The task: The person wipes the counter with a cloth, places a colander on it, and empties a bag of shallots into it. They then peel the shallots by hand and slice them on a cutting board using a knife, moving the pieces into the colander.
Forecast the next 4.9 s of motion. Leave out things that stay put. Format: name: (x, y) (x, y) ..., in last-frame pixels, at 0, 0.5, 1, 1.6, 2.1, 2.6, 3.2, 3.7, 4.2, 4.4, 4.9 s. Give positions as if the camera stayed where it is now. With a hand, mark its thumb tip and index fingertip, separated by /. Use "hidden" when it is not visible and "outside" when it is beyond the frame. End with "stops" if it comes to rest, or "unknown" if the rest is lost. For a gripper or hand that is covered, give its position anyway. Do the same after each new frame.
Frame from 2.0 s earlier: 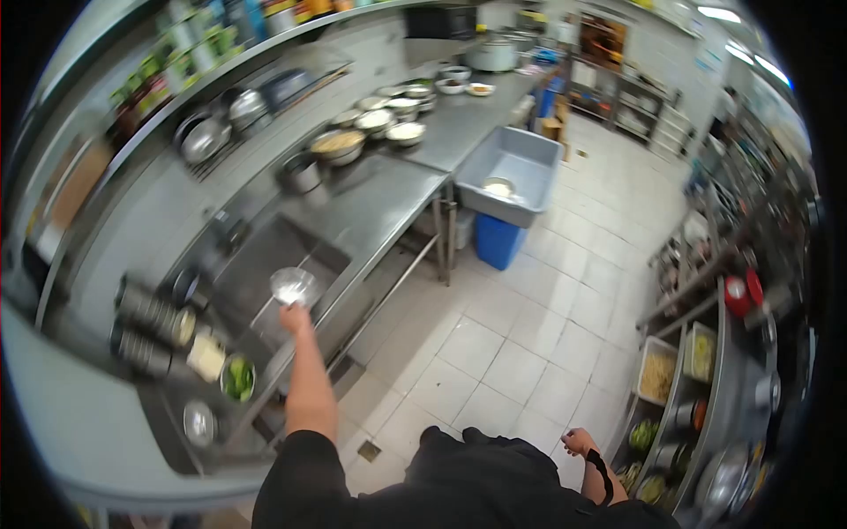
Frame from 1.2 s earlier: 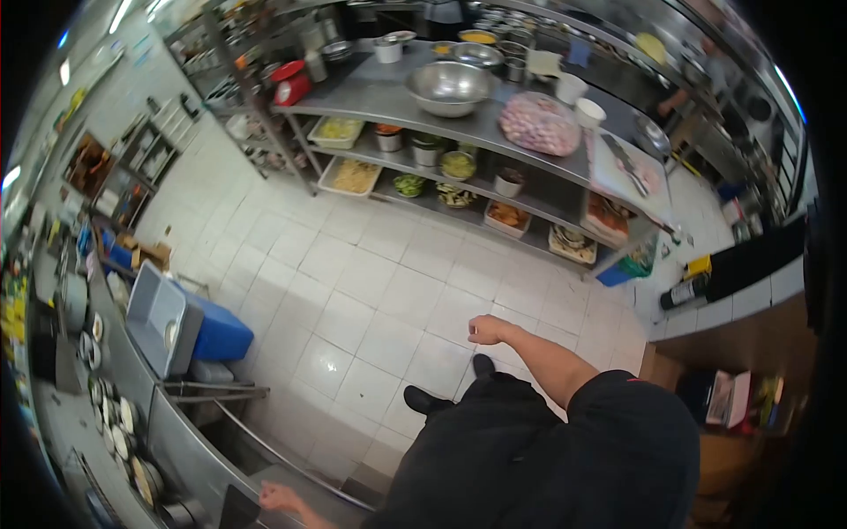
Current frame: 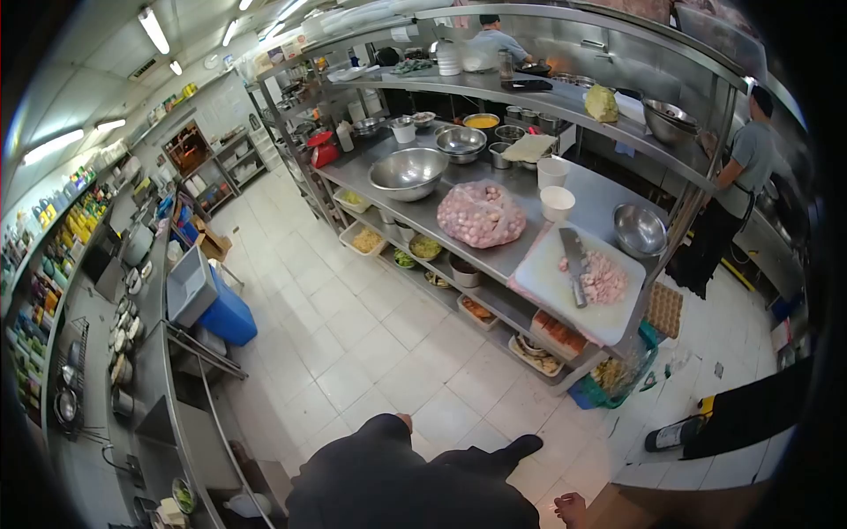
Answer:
left hand: (407, 426)/(404, 425) (599, 393)/(589, 394) (542, 434)/(551, 434) (659, 342)/(657, 342) (689, 309)/(687, 311) (686, 313)/(682, 316) (609, 419)/(597, 422) (512, 439)/(508, 441) (387, 384)/(389, 384) (363, 383)/(362, 383) (339, 381)/(341, 387)
right hand: (554, 497)/(561, 496) (626, 487)/(625, 489) (673, 444)/(675, 443) (706, 417)/(703, 420) (723, 389)/(719, 394) (724, 393)/(720, 398) (686, 413)/(685, 412) (640, 424)/(641, 421) (497, 326)/(497, 328) (443, 290)/(429, 277) (271, 177)/(267, 182)

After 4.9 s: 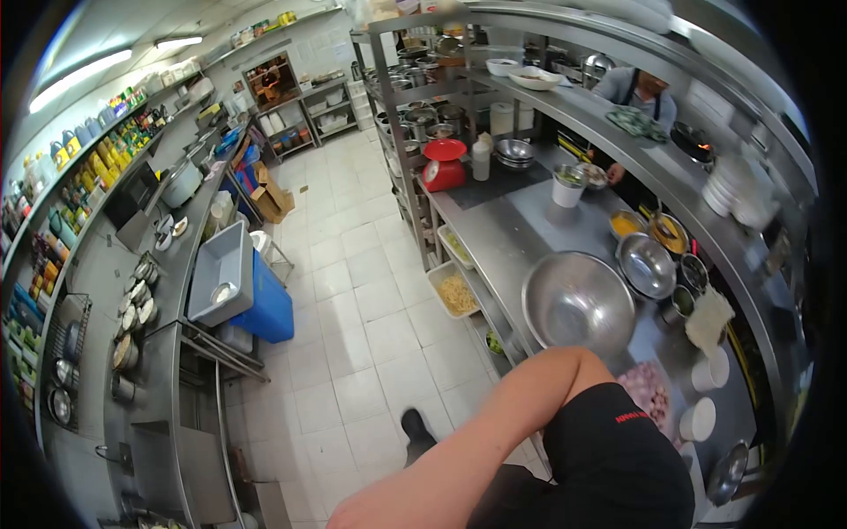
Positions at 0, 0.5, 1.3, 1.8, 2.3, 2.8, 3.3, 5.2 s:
left hand: (377, 492)/(376, 495) (312, 347)/(311, 351) unknown
right hand: outside (262, 230)/(266, 232) (405, 194)/(413, 203) (364, 261)/(365, 272) (342, 286)/(339, 297) (353, 277)/(350, 287) (363, 266)/(361, 278) (391, 226)/(394, 233)

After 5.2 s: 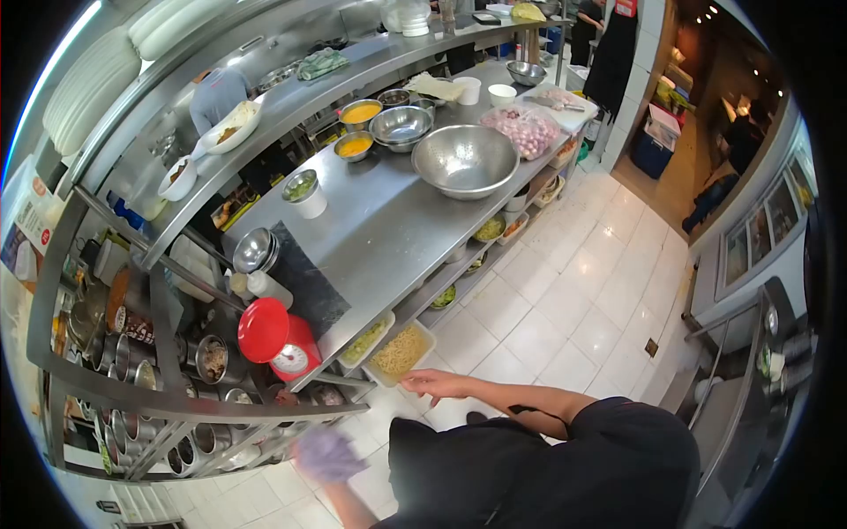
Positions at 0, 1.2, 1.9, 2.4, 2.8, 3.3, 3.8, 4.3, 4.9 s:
large steel colander: (464, 160) (356, 279) (414, 396) (370, 411) (338, 343) (426, 194) (456, 164) (459, 161) (442, 188)
purple cloth: (328, 454) (469, 171) (400, 189) (400, 274) (374, 313) (546, 226) (573, 275) (543, 172) (466, 228)
left hand: (290, 441)/(310, 436) (382, 356)/(378, 352) (495, 435)/(475, 441) (454, 460)/(437, 461) (394, 421)/(382, 417) (416, 239)/(407, 234) (440, 196)/(439, 202) (443, 191)/(441, 198) (425, 231)/(417, 225)
right hand: (407, 381)/(403, 385) (460, 161)/(460, 146) (398, 179)/(390, 175) (404, 247)/(393, 250) (386, 284)/(380, 291) (539, 197)/(535, 202) (577, 248)/(570, 248) (550, 139)/(541, 140) (472, 206)/(453, 208)

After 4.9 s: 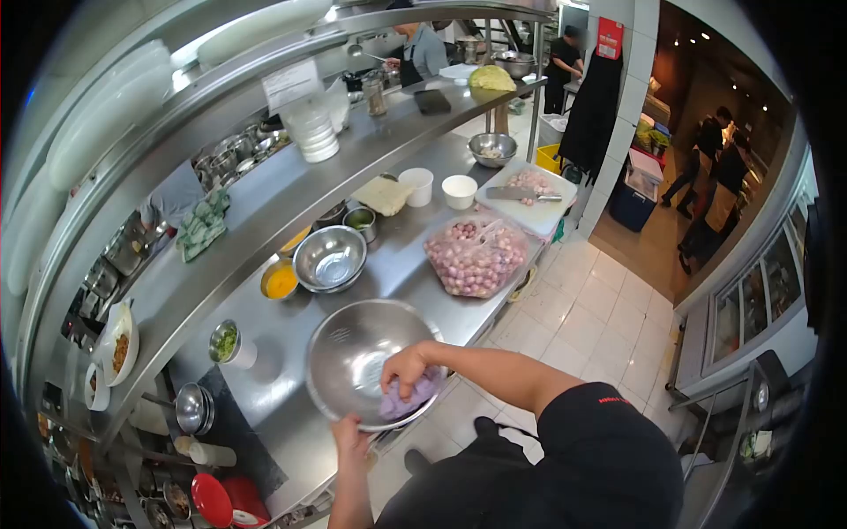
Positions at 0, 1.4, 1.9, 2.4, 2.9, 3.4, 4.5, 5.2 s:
large steel colander: (373, 361) (343, 370) stops
purple cloth: (408, 393) (408, 318) stops
medium steel bowl: (492, 149) (492, 149) (486, 153) (488, 147) (489, 142) (513, 132) (507, 123) (493, 151)
small steel bowl: (191, 407) (191, 407) (191, 407) (191, 407) (191, 407) (192, 411) (479, 175) (435, 178)
pale ginger pieces: (491, 153) (491, 153) (483, 158) (488, 149) hidden hidden (479, 174) hidden
left hand: (356, 413)/(350, 399) (465, 213)/(467, 216) (473, 273)/(473, 274) (357, 353)/(359, 356) (202, 419)/(209, 419) (190, 416)/(197, 418) (471, 188)/(471, 189) (424, 168)/(422, 171)
right hand: (405, 395)/(385, 390) (516, 158)/(517, 159) (503, 153)/(505, 158) (508, 143)/(504, 143) (524, 134)/(520, 137) (535, 138)/(533, 141) (507, 139)/(508, 139) (505, 151)/(503, 155)

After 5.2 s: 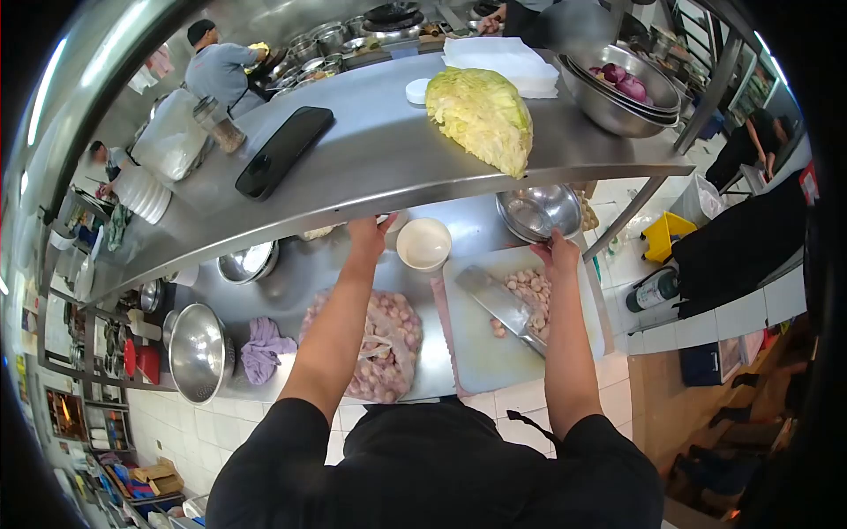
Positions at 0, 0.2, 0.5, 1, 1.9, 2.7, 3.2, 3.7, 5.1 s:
large steel colander: (199, 352) (199, 352) (199, 352) (199, 352) (176, 414) (211, 356) (227, 346) (227, 353) (227, 353)
purple cloth: (265, 349) (265, 349) (265, 349) (265, 349) (252, 308) (261, 323) (231, 376) (173, 330) (200, 371)
small steel bowl: (385, 218) (391, 215) (400, 212) (392, 192) stops
small steel bowl: (169, 328) (169, 328) (169, 328) (169, 328) (169, 328) (169, 328) (169, 328) (171, 341) outside
left hand: (375, 198)/(377, 198) (371, 193)/(372, 195) (380, 204)/(381, 203) (324, 274)/(330, 279) (191, 457)/(191, 452) (210, 391)/(215, 380) (214, 369)/(223, 362) (175, 355)/(172, 357) outside
right hand: (551, 224)/(547, 227) (550, 241)/(545, 247) (535, 265)/(531, 271) (460, 279)/(459, 286) (233, 324)/(234, 302) (230, 332)/(241, 314) (219, 387)/(212, 369) (155, 342)/(155, 320) (295, 422)/(299, 416)

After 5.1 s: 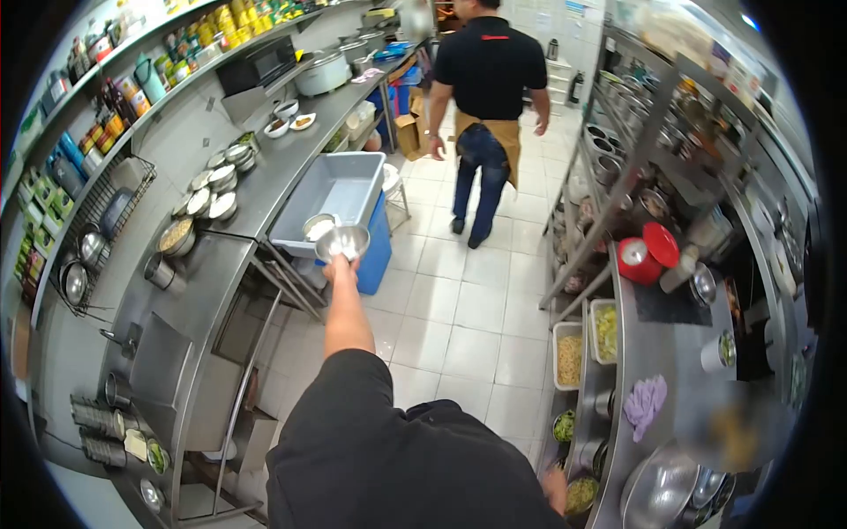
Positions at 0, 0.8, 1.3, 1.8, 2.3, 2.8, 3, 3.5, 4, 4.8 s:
large steel colander: (660, 489) (660, 489) (660, 489) (654, 494) (649, 474) (667, 521) outside outside outside hidden
small steel bowl: (343, 243) (350, 209) hidden hidden hidden hidden hidden hidden hidden hidden
left hand: (339, 246)/(333, 255) (532, 422)/(533, 418) (656, 430)/(657, 426) (661, 430)/(664, 431) (621, 430)/(626, 427) (647, 482)/(656, 474) outside outside outside unknown
right hand: (541, 470)/(544, 471) (472, 487)/(462, 482) outside outside outside outside outside outside unknown

